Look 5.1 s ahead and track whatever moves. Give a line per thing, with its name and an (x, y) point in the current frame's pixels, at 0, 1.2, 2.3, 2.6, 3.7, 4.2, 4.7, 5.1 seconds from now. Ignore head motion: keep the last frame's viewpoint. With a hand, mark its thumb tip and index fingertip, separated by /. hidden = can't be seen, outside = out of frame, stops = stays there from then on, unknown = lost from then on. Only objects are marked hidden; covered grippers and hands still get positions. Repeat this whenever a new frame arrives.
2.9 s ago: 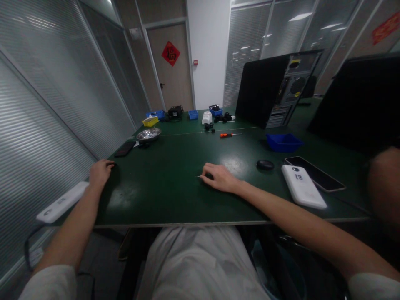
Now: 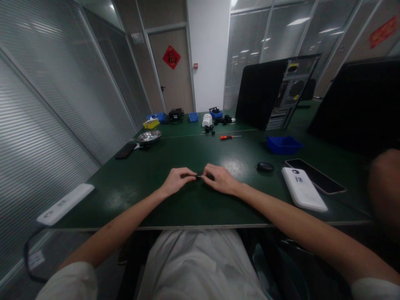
small black nut: (198, 178) (193, 177) (134, 162) (118, 165) (118, 164) (124, 164) (130, 165) (135, 165)
left hand: (195, 179)/(198, 176) (193, 175)/(197, 174) (134, 163)/(134, 162) (117, 165)/(118, 164) (117, 165)/(119, 163) unknown

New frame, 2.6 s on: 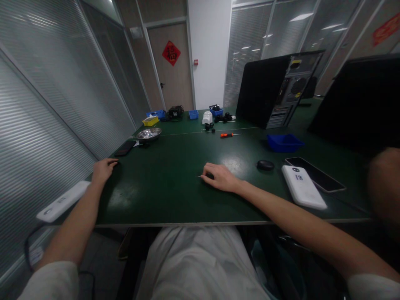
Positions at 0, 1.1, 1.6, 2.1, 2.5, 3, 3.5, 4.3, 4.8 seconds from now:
small black nut: (118, 163) (117, 162) (123, 162) (129, 163) (134, 163) (198, 177) stops

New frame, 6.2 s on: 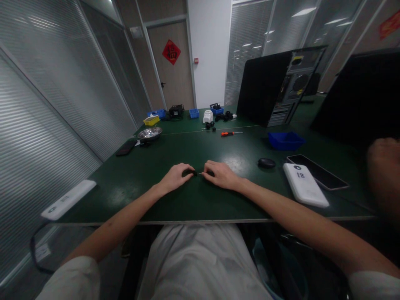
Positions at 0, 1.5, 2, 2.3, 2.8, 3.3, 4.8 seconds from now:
small black nut: (195, 173) (116, 165) (116, 165) (157, 160) (200, 176) (199, 176) (194, 174)
left hand: (192, 176)/(195, 172) (116, 164)/(116, 164) (116, 165)/(115, 165) (156, 162)/(157, 161) (198, 178)/(199, 174) (198, 177)/(199, 175) (195, 172)/(196, 171)

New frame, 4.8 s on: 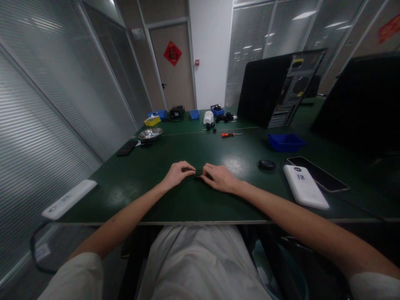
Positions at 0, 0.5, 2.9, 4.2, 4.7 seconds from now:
small black nut: (195, 175) (196, 174) (122, 162) (199, 175) (200, 177)
left hand: (195, 173)/(196, 172) (198, 180)/(201, 172) (124, 162)/(123, 162) (197, 176)/(199, 174) (199, 178)/(201, 177)

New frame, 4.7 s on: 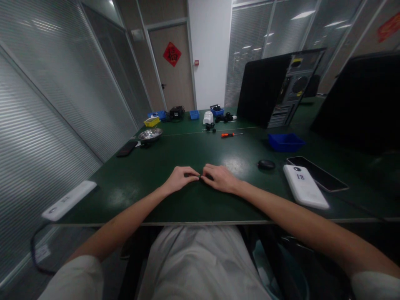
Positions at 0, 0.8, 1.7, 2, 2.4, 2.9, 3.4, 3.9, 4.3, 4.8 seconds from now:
small black nut: (199, 178) (196, 175) (198, 173) (197, 174) (195, 175) (126, 163) (115, 165) stops
left hand: (199, 179)/(201, 177) (197, 173)/(199, 174) (198, 174)/(201, 172) (195, 174)/(197, 175) (194, 177)/(197, 175) (126, 164)/(127, 161) (115, 165)/(115, 163) stops

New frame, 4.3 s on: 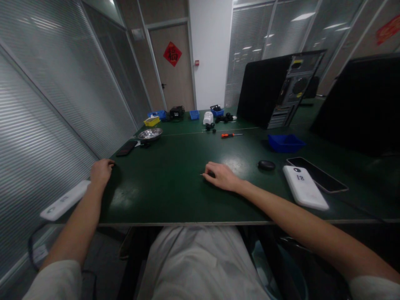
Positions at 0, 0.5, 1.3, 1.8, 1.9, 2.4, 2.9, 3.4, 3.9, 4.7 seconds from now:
small black nut: (113, 165) (113, 165) (113, 165) (121, 162) (134, 157) (200, 176) stops
left hand: (114, 166)/(114, 163) (114, 166)/(113, 164) (114, 165)/(112, 165) (120, 162)/(120, 161) (133, 159)/(135, 159) (199, 177)/(199, 178) stops

